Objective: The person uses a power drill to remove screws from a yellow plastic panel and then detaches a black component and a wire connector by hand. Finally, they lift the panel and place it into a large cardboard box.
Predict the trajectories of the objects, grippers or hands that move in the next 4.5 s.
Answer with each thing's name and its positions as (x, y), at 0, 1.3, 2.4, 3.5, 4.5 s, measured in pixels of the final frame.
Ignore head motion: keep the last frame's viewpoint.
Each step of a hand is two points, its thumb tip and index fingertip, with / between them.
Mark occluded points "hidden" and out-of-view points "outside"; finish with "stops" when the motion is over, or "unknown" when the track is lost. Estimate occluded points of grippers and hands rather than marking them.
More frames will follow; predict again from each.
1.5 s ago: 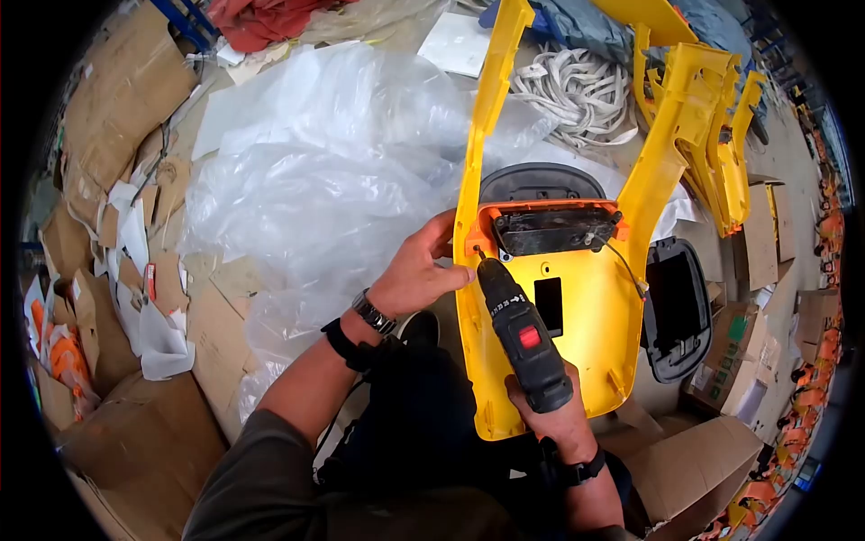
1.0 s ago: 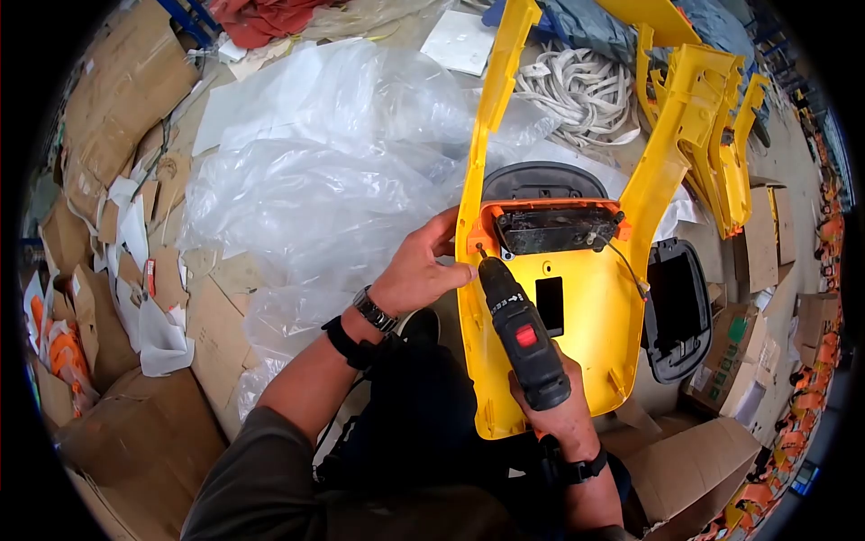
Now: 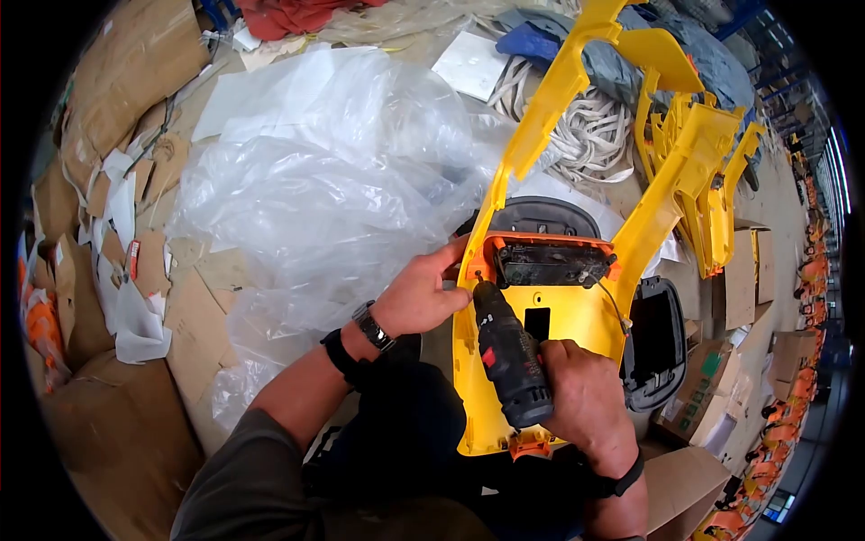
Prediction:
black cordless drill: (511, 357) (507, 371) (544, 361) (530, 351) (540, 382)
yellow plastic panel with black and orange light: (543, 322) (551, 323) (543, 342) (553, 327) (547, 343)
left hand: (467, 293)/(480, 243) (465, 281)/(479, 247) (529, 283)/(546, 224) (533, 272)/(546, 227) (538, 286)/(553, 244)
right hand: (530, 389)/(547, 362) (550, 372)/(552, 366) (519, 389)/(527, 365) (537, 383)/(551, 369) (563, 408)/(570, 389)

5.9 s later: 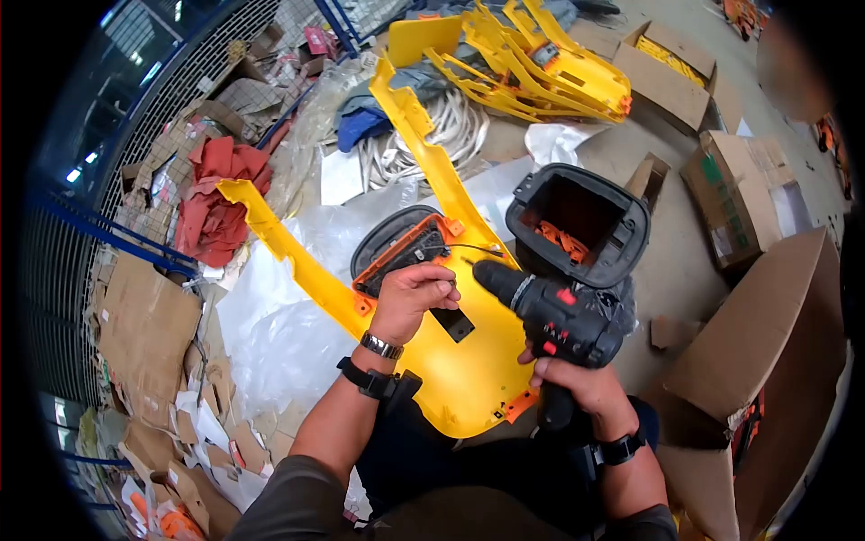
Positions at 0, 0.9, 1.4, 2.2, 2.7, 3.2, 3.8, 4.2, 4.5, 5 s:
black cordless drill: (557, 318) (537, 331) (533, 336) (528, 333) (561, 314) (588, 286) (579, 286) (552, 297) (554, 292) (532, 314)
small dark screw: hidden hidden (433, 286) (422, 286) (463, 246) (498, 210) (487, 212) (468, 230) (475, 225) (454, 259)
left hand: (446, 284)/(452, 275) (424, 279)/(426, 267) (426, 287)/(426, 279) (415, 286)/(420, 279) (422, 233)/(407, 207) (456, 226)/(460, 216) (453, 231)/(457, 214) (448, 235)/(447, 212) (450, 244)/(448, 215) (444, 228)/(441, 209)
right hand: (538, 365)/(531, 333) (520, 378)/(513, 344) (522, 385)/(511, 349) (521, 382)/(503, 364) (556, 370)/(528, 346) (584, 343)/(557, 320) (569, 339)/(550, 310) (536, 339)/(525, 320) (538, 334)/(526, 315) (518, 352)/(511, 335)

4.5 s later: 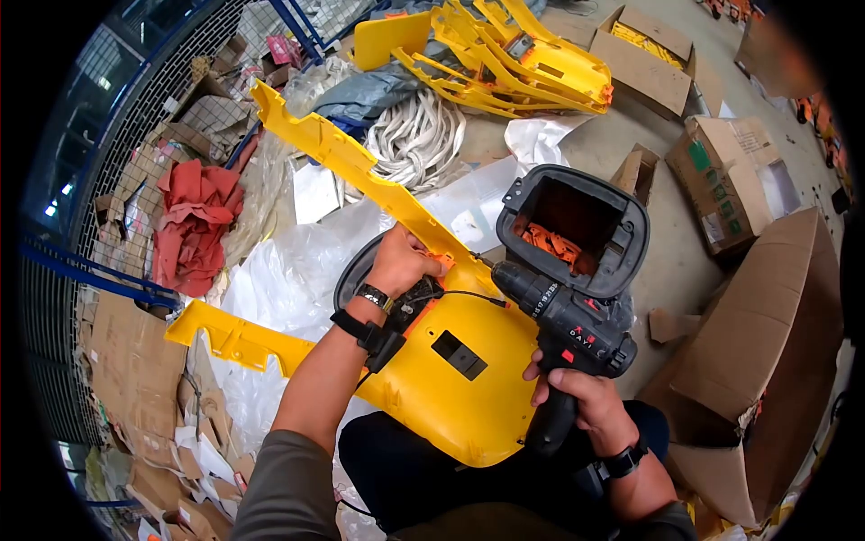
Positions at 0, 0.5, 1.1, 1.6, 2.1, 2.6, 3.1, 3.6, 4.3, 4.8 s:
black cordless drill: (568, 325) (542, 345) (485, 338) (482, 337) (480, 327) (477, 313) (477, 315) (470, 333) (463, 347) (496, 328)
small dark screw: (474, 256) (453, 292) (422, 297) (421, 295) (420, 295) hidden hidden hidden hidden hidden
left hand: (443, 270)/(438, 237) (434, 250)/(428, 230) (429, 251)/(425, 234) (429, 248)/(424, 231) (429, 248)/(426, 231) (432, 250)/(428, 237) (435, 251)/(431, 239) (437, 253)/(433, 242) (444, 253)/(442, 241) (423, 245)/(423, 235)
right hand: (554, 373)/(539, 350) (532, 387)/(521, 368) (472, 373)/(468, 360) (467, 370)/(465, 356) (474, 361)/(473, 345) (485, 349)/(478, 323) (487, 348)/(477, 325) (481, 361)/(485, 346) (493, 344)/(492, 333) (500, 364)/(496, 345)

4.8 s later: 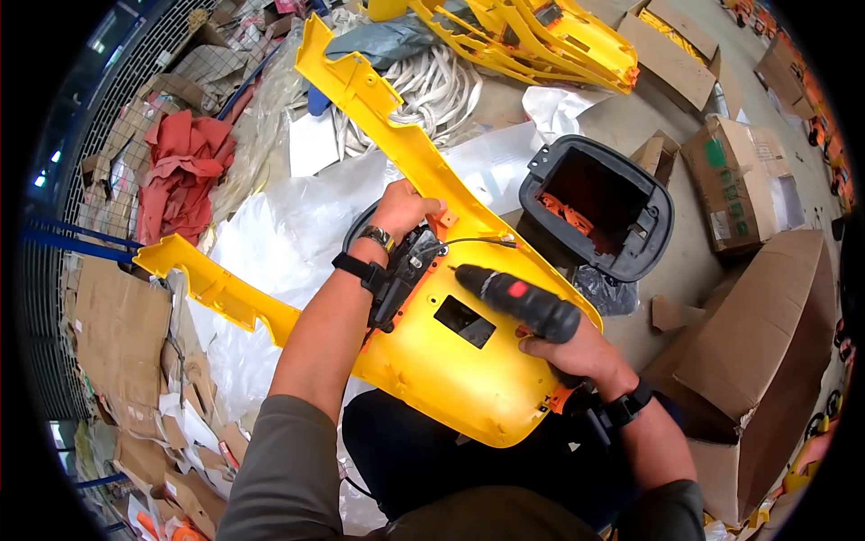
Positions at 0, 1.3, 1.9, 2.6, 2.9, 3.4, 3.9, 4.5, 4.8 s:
black cordless drill: (524, 304) (533, 348) (533, 348) (533, 348) (533, 348) (533, 348) (538, 333) (633, 366) (653, 351)
left hand: (441, 205)/(441, 194) (467, 241)/(459, 204) (461, 230)/(455, 202) (457, 254)/(457, 217) (456, 252)/(452, 223) (453, 246)/(459, 219) (449, 236)/(448, 214) (441, 236)/(439, 214) (437, 239)/(436, 218)
right hand: (526, 345)/(521, 323) (476, 203)/(469, 210) (463, 217)/(459, 211) (469, 233)/(458, 210) (468, 229)/(460, 215) (514, 233)/(513, 214) (527, 398)/(559, 384) (621, 446)/(634, 408) (638, 407)/(636, 383)

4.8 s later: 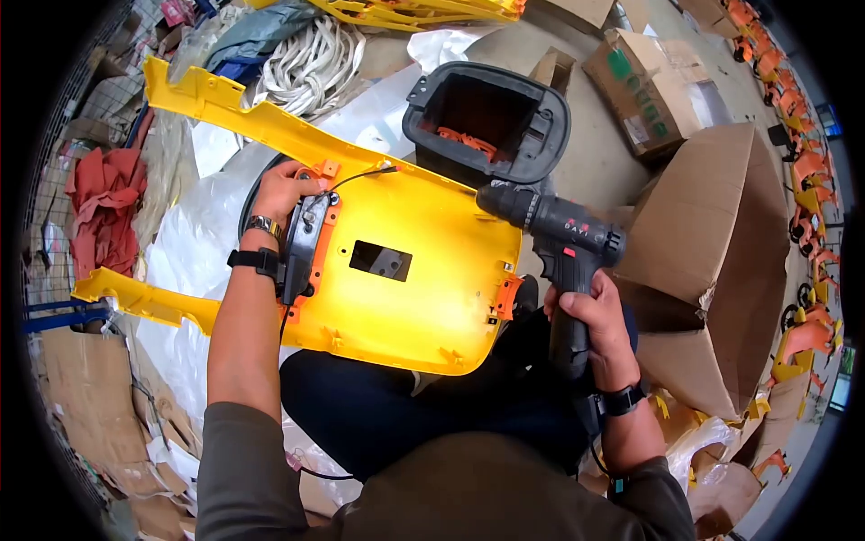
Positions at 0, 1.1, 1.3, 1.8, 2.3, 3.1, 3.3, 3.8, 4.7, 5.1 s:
black cordless drill: (561, 233) (590, 208) stops
yellow plastic panel with black and orange light: (380, 260) (329, 235) (331, 245) (334, 239) (337, 232) stops
left hand: (324, 186)/(321, 168) (229, 191)/(234, 181) (240, 194)/(240, 185) (254, 186)/(248, 184) (426, 249)/(434, 240) (427, 268)/(441, 259) (425, 264)/(427, 256) (449, 255)/(446, 250) (453, 260)/(448, 260) (440, 256)/(436, 257)
right hand: (563, 296)/(558, 275) (589, 275)/(574, 256) (588, 273)/(571, 254) (587, 278)/(570, 257) (590, 277)/(571, 254) (585, 279)/(570, 250) (584, 277)/(570, 250) (582, 280)/(569, 250) (575, 285)/(566, 263) (581, 280)/(567, 259)

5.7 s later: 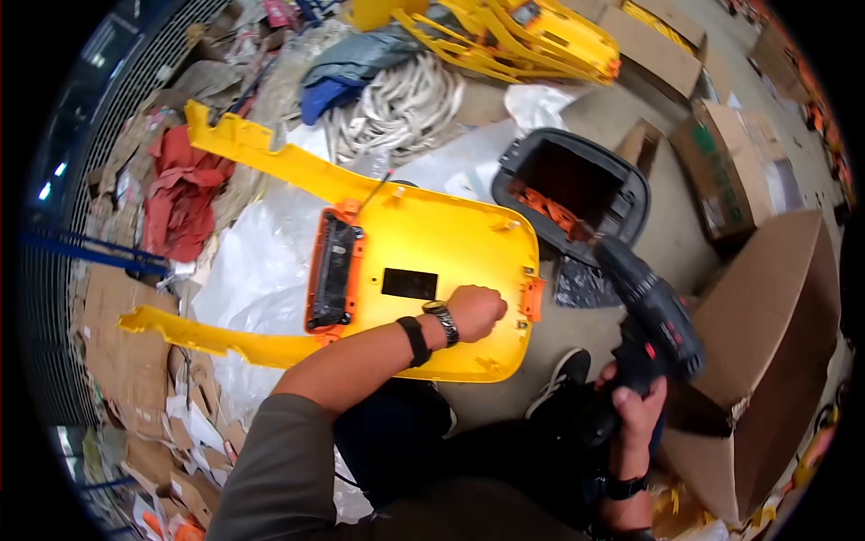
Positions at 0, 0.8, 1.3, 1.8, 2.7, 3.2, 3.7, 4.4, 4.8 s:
black cordless drill: (649, 318) (562, 358) (560, 360) (558, 362) (562, 353) (570, 352) (564, 341) (553, 346) (528, 339)
yellow plastic panel with black and orange light: (409, 284) (409, 284) (409, 284) (409, 284) (409, 284) (409, 284) (420, 290) (421, 297) (423, 298)
small dark screw: hidden (451, 285) (457, 294) (455, 292) (454, 289) (481, 285) (468, 276) (451, 281) (423, 277)
left hand: (488, 322)/(491, 318) (444, 288)/(452, 277) (447, 291)/(455, 282) (445, 293)/(454, 285) (442, 294)/(450, 288) (415, 259)/(417, 229) (347, 198)/(341, 197) (365, 217)/(358, 191) (369, 218)/(359, 189)
right hand: (617, 391)/(624, 349) (540, 414)/(539, 358) unknown

